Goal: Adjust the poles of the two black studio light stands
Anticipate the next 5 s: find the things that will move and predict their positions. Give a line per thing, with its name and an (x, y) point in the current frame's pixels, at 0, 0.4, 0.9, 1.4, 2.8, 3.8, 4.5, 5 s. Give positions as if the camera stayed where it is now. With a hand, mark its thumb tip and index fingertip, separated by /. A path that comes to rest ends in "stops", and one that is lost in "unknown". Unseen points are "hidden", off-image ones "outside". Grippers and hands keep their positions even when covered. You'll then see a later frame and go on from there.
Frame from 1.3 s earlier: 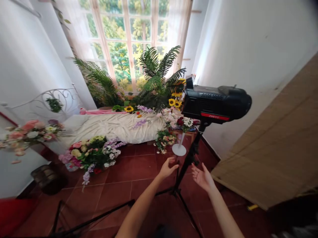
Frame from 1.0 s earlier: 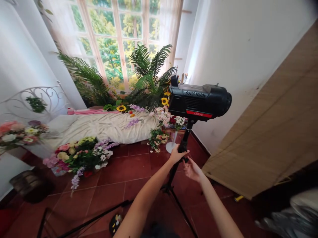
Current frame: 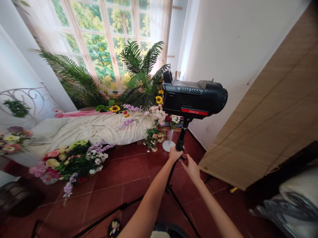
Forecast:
black light stand with red-labelled strobe: (181, 139) (181, 139) (182, 136) (184, 135) (190, 123) (188, 126) stops
right hand: (181, 161)/(184, 157) (186, 154)/(183, 158) (176, 143)/(178, 139) (175, 141)/(177, 138) (184, 132)/(185, 126) (185, 164)/(185, 159) (185, 164)/(185, 159) (185, 162)/(186, 161)

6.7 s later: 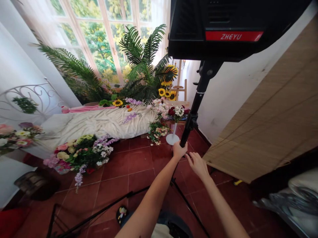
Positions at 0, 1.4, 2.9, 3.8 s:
left hand: (187, 143)/(186, 146) (190, 146)/(187, 146) outside outside
right hand: (187, 156)/(187, 157) (190, 154)/(186, 158) outside outside

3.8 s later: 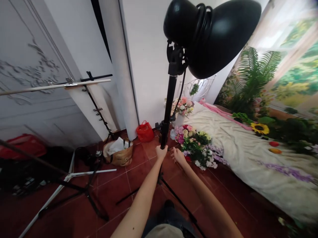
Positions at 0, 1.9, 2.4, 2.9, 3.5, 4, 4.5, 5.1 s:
right hand: (171, 149)/(171, 153) (170, 152)/(166, 149) (171, 153)/(166, 148) (168, 147)/(167, 147) (167, 149)/(165, 148) (168, 152)/(166, 149) (170, 153)/(165, 148) (170, 149)/(168, 149)

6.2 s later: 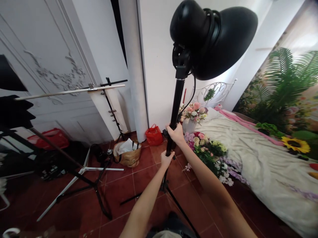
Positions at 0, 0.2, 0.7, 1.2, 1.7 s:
black light stand with dome lamp: (176, 106) (176, 103) (174, 119) (173, 134) (172, 137)
left hand: (173, 153)/(172, 155) (174, 162)/(170, 157) (171, 163)/(169, 159) (173, 161)/(171, 158) (173, 160)/(171, 158)
right hand: (167, 125)/(169, 125) (167, 123)/(169, 123) (165, 136)/(167, 137) (164, 147)/(166, 146) (173, 159)/(173, 151)

